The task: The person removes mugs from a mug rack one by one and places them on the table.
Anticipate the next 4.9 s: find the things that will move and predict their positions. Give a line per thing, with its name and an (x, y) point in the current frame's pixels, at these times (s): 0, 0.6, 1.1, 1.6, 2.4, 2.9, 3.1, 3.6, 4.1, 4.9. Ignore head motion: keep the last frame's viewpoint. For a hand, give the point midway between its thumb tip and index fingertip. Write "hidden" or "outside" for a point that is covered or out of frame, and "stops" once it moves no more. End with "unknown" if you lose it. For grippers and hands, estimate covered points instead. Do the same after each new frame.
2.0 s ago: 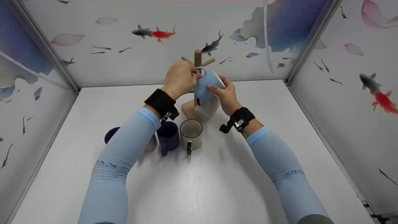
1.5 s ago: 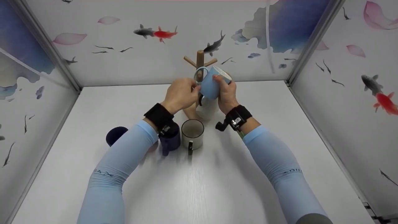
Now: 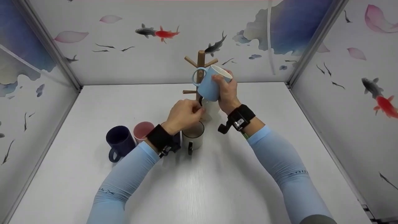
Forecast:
light blue mug: (213, 83) (217, 86) (220, 94) (222, 102) (222, 114) (226, 120) (226, 122) (226, 124) (225, 122) (220, 128)
left hand: (207, 112) (204, 107) (201, 97) (207, 98) (210, 114) (214, 125) (217, 128) (221, 133) (228, 137) (230, 144)
right hand: (218, 75) (221, 76) (222, 85) (223, 94) (221, 107) (224, 115) (224, 117) (223, 121) (229, 103) (238, 103)

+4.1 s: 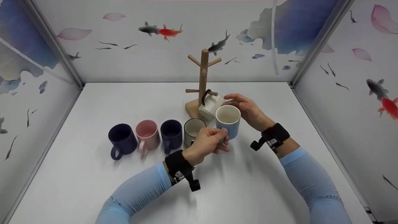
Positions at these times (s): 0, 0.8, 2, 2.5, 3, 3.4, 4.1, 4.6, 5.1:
light blue mug: (228, 121) (223, 128) (218, 132) stops
left hand: (231, 137) (233, 144) (228, 148) (227, 150) (221, 152) (220, 141) (209, 122) (215, 132) (216, 127)
right hand: (232, 103) (241, 102) (239, 111) (238, 112) (240, 115) (238, 115) (235, 113) (229, 108) (223, 105)

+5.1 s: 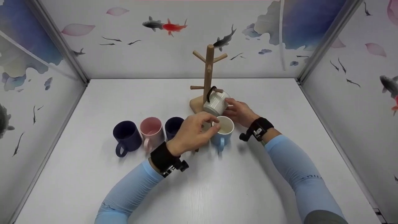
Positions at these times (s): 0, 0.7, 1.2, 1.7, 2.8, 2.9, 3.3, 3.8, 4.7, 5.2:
white mug with black rim and handle: (216, 103) (216, 103) (217, 103) (220, 102) (224, 100) (225, 100) (229, 98) (232, 98) (232, 101) (231, 102)
left hand: (221, 125) (221, 121) (219, 128) (215, 130) (215, 132) (215, 132) (217, 132) (217, 127) (221, 104) (226, 107)
right hand: (228, 102) (222, 101) (220, 102) (224, 99) (225, 96) (225, 96) (229, 94) (233, 94) (232, 98) (231, 100)

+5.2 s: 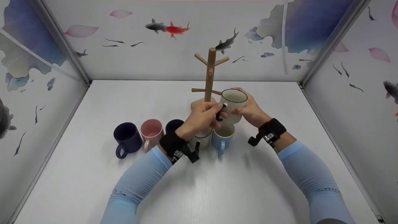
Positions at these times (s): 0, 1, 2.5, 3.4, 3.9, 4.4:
white mug with black rim and handle: (233, 105) (232, 109) (253, 122) (254, 133) (247, 131) (247, 130)
left hand: (227, 110) (230, 119) (252, 135) (259, 148) (254, 146) (253, 147)
right hand: (232, 103) (233, 107) (267, 93) (263, 115) (264, 118) (264, 119)

